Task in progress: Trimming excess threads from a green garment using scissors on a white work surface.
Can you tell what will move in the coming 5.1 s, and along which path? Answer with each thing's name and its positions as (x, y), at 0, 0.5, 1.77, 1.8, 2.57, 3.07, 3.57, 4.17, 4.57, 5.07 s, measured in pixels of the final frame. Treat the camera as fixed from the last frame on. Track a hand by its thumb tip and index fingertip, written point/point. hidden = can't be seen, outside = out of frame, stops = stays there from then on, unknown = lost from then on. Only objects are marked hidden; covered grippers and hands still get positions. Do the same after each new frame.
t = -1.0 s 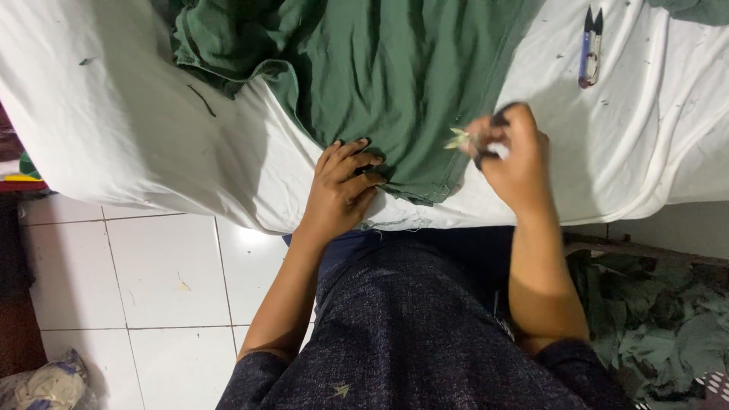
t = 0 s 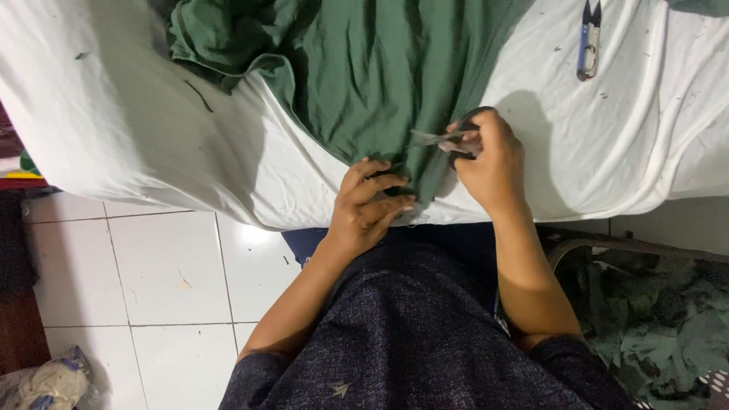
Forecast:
green garment: (370, 74) (365, 69) (306, 43) (305, 45) outside (352, 13) (356, 39) stops
black-handled scissors: (452, 138) (450, 140) outside outside (474, 44) (499, 78) (515, 113) (493, 69) (511, 118) (472, 14)
left hand: (412, 203)/(415, 198) (320, 218)/(313, 230) (249, 174)/(243, 173) (240, 174)/(234, 172) outside (194, 100)/(206, 99) (210, 120)/(187, 106) (384, 138)/(384, 115) (438, 121)/(448, 112) (403, 179)/(407, 183)
right hand: (440, 146)/(462, 131) (439, 142)/(457, 131) (425, 12)/outside (417, 18)/outside unknown

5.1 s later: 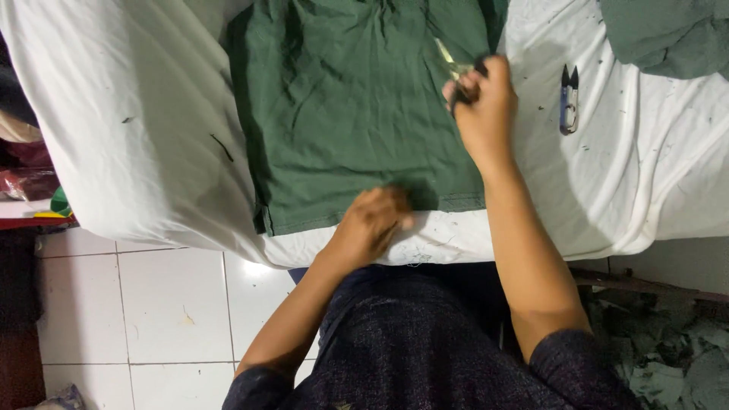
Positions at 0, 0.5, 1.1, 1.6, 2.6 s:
green garment: (362, 102) (362, 102) (362, 102) (362, 102) (356, 82)
black-handled scissors: (462, 76) (464, 50) (474, 168) (505, 151) (497, 119)
left hand: (405, 220)/(408, 223) (338, 222)/(339, 220) (435, 181)/(430, 174) (356, 209)/(342, 188) (323, 166)/(310, 147)
right hand: (454, 95)/(473, 72) (453, 68)/(470, 52) (454, 173)/(480, 159) (482, 155)/(520, 143) (491, 132)/(518, 105)

